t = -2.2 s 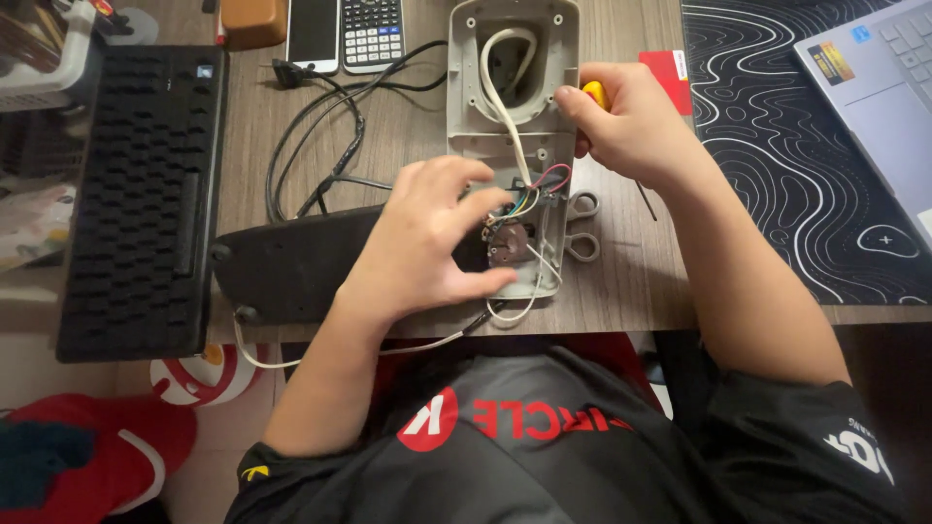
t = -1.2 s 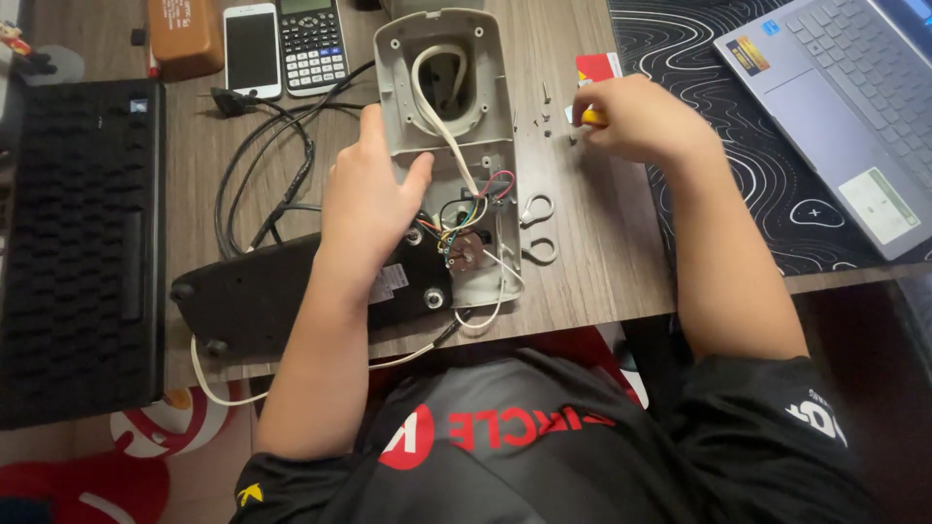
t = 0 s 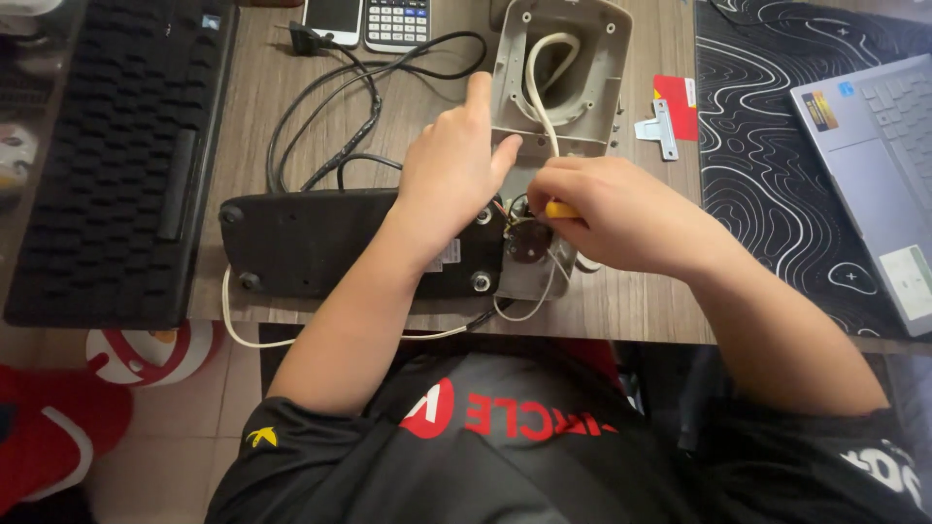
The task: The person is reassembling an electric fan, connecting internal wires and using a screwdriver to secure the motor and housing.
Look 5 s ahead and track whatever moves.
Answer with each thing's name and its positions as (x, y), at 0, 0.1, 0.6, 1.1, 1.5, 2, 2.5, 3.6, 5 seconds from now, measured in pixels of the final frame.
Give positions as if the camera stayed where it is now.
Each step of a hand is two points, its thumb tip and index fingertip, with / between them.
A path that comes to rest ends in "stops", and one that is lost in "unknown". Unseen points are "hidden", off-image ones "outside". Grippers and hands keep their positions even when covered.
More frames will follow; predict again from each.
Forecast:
yellow-handled screwdriver: (582, 211) (581, 208) (600, 193) (601, 191) (589, 202) (619, 241) (616, 230) (574, 232) (569, 228)
right hand: (560, 216)/(552, 216) (559, 214)/(557, 219) (565, 203)/(561, 211) (564, 198)/(550, 206) (548, 207)/(545, 203) (636, 266)/(620, 234) (608, 229)/(603, 218) (596, 242)/(550, 222) (601, 238)/(612, 279)

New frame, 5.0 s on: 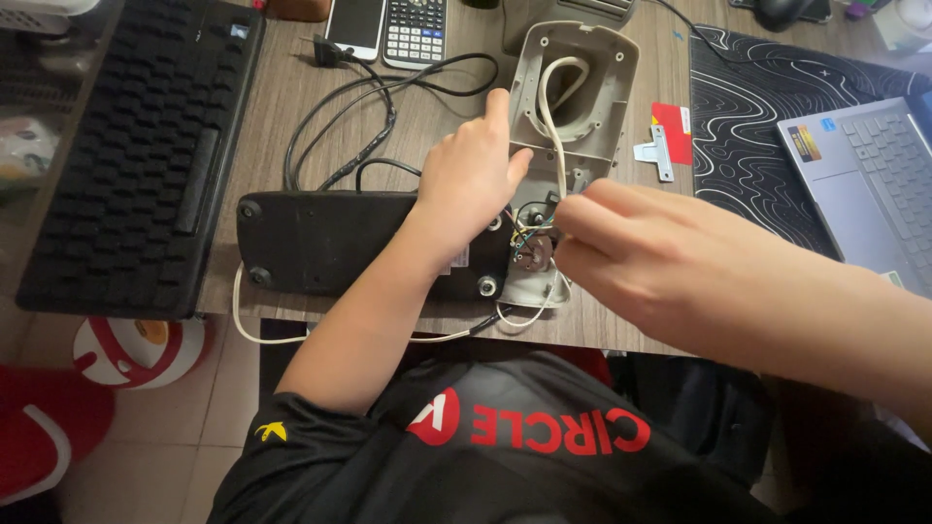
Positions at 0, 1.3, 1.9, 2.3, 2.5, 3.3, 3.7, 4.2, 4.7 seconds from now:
yellow-handled screwdriver: (582, 233) (577, 244) (566, 246) (567, 243) (572, 242) (571, 241) (572, 243) (562, 244) (579, 246)
right hand: (612, 243)/(622, 282) (615, 245)/(623, 281) (598, 249)/(566, 260) (582, 252)/(562, 261) (583, 252)/(577, 263) (606, 232)/(605, 258) (600, 241)/(607, 266) (584, 221)/(582, 247) (610, 259)/(604, 276)

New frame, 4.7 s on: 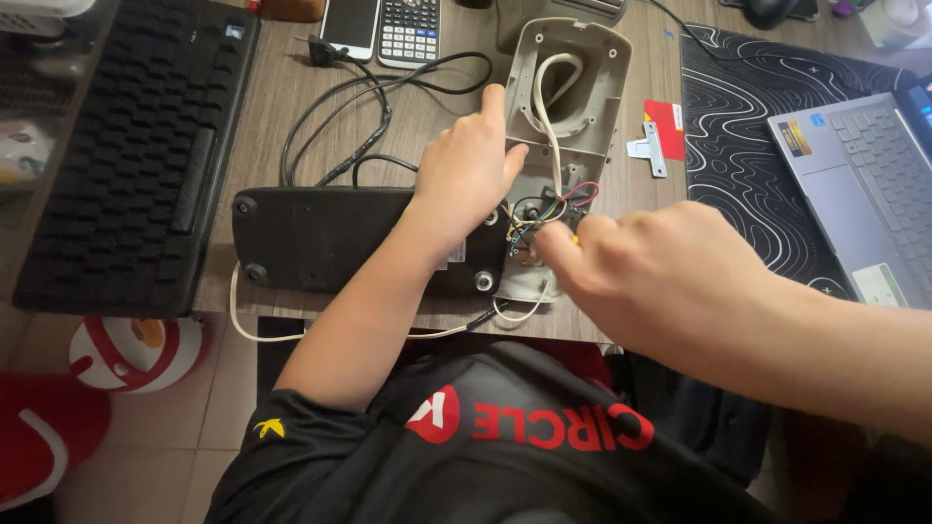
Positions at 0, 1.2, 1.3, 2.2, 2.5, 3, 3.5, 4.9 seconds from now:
yellow-handled screwdriver: (574, 237) (564, 236) (559, 239) (577, 248) (581, 236) (596, 232) (683, 241) (644, 206)
right hand: (605, 250)/(598, 266) (588, 241)/(583, 254) (576, 250)/(577, 263) (614, 278)/(609, 283) (605, 236)/(620, 265) (638, 267)/(632, 268) (692, 238)/(685, 234) (626, 199)/(615, 189)

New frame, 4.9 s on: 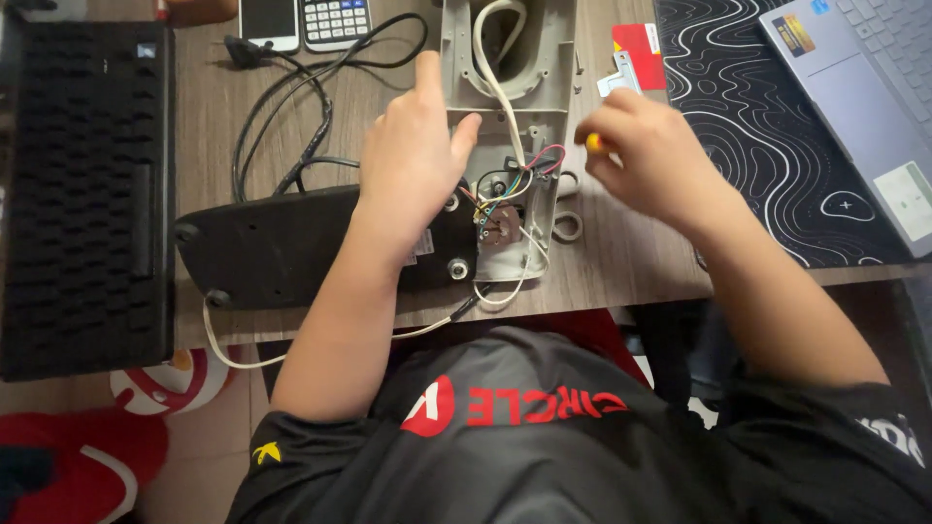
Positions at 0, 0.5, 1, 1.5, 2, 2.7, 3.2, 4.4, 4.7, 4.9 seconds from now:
yellow-handled screwdriver: (619, 157) (581, 265) (569, 229) (570, 238) (571, 242) (562, 208) (552, 205) stops
right hand: (599, 153)/(584, 144) (536, 278)/(533, 270) (491, 252)/(500, 254) (502, 262)/(514, 261) (518, 270)/(504, 259) (493, 261)/(490, 249) (494, 254)/(522, 264) stops

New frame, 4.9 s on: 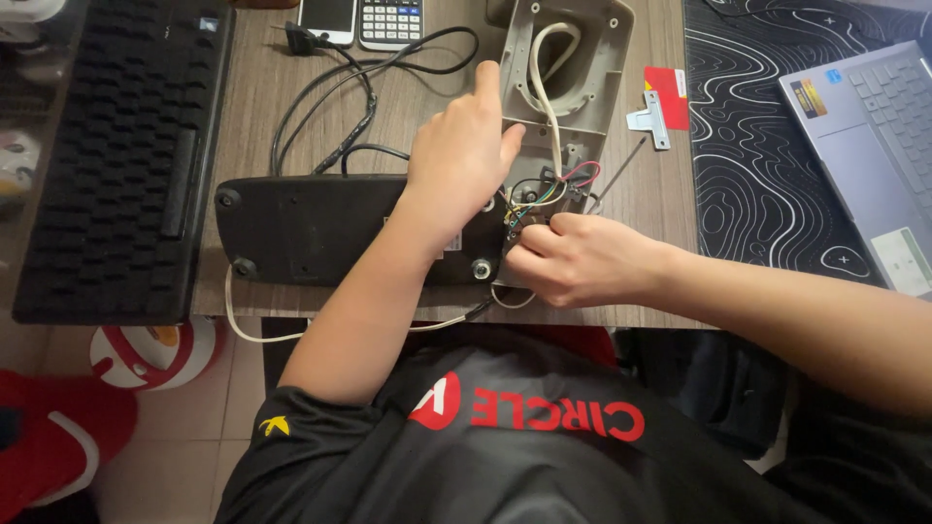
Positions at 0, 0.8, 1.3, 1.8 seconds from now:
yellow-handled screwdriver: (588, 211) (654, 260) (579, 316) (575, 319)
right hand: (526, 257)/(547, 268) (610, 302)/(595, 269) (582, 361)/(587, 336) (575, 362)/(582, 338)

